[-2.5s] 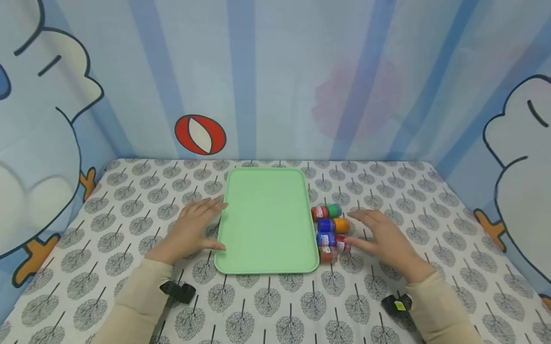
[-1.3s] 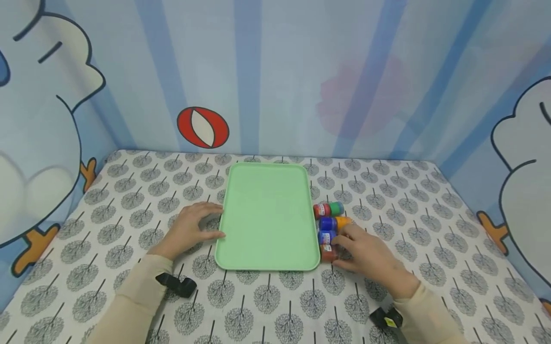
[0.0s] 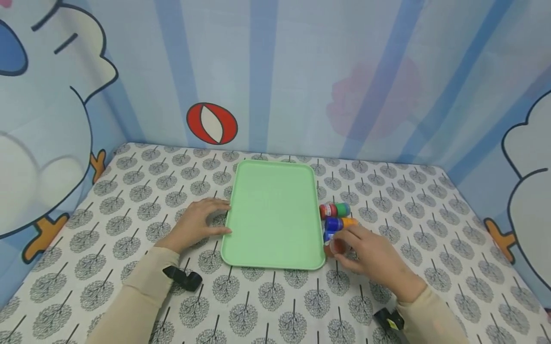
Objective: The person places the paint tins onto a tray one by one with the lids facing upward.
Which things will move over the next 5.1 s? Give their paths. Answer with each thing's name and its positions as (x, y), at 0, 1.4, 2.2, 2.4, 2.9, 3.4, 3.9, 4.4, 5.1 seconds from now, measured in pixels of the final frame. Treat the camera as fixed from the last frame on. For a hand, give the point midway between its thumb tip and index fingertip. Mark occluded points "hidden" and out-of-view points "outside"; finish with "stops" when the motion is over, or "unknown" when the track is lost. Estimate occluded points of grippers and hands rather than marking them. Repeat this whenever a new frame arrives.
brown paint tin: (334, 248) (294, 249) stops
right hand: (330, 242) (290, 243) (286, 242) (286, 240) (298, 232) (314, 228) (328, 230) (343, 234) (346, 239)

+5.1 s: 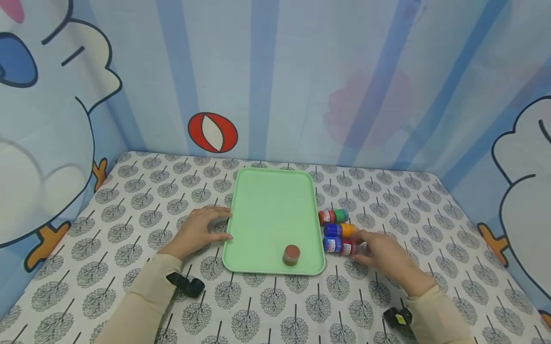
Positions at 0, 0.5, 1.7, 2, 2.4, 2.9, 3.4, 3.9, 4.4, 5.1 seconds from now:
dark red paint tin: (349, 247) (350, 247) (347, 234) (336, 232) (322, 231) (306, 230) (294, 233) stops
right hand: (344, 244) (345, 243) (339, 231) (330, 227) (318, 225) (303, 225) (290, 228) (285, 230) (288, 228) (299, 226)

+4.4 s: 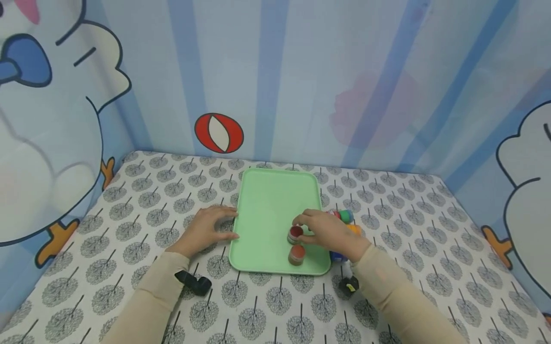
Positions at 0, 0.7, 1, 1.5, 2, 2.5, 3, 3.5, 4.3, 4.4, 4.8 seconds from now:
right hand: (293, 228) (304, 226) (310, 228) (319, 231) (329, 236) (336, 244) (336, 248) (337, 247) (336, 244) stops

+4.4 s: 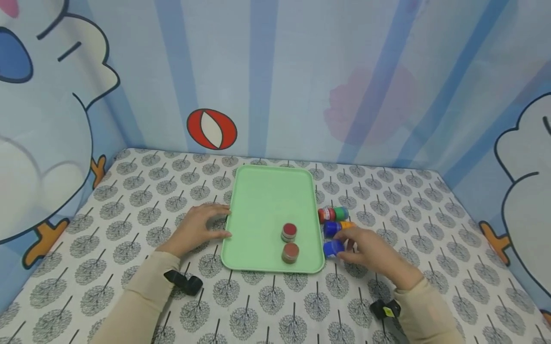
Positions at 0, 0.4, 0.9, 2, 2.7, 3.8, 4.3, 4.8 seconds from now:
blue paint tin: (333, 248) (334, 246) (330, 233) (308, 221) (295, 217) (290, 217) stops
right hand: (331, 242) (330, 239) (326, 229) (304, 216) (292, 212) (286, 213) (290, 211) (297, 210)

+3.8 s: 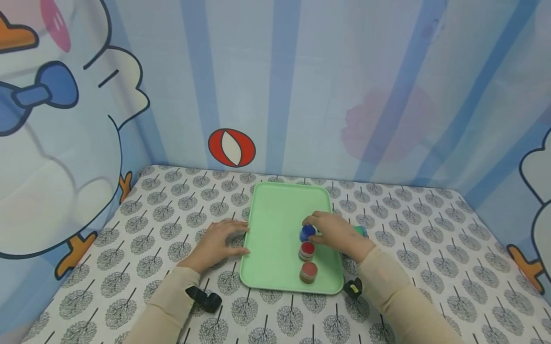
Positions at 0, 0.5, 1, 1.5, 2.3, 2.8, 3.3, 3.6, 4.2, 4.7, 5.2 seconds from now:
right hand: (303, 229) (307, 227) (314, 226) (329, 227) (348, 233) (351, 239) (347, 241) (346, 243) (346, 241) (346, 239) (347, 237)

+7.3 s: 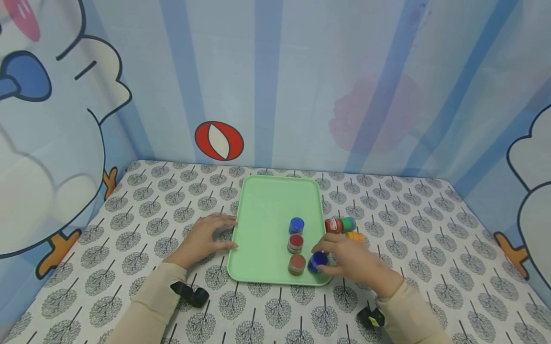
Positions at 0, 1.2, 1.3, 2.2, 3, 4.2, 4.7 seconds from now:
right hand: (312, 255) (313, 250) (315, 248) (334, 234) (344, 230) (351, 236) (351, 235)

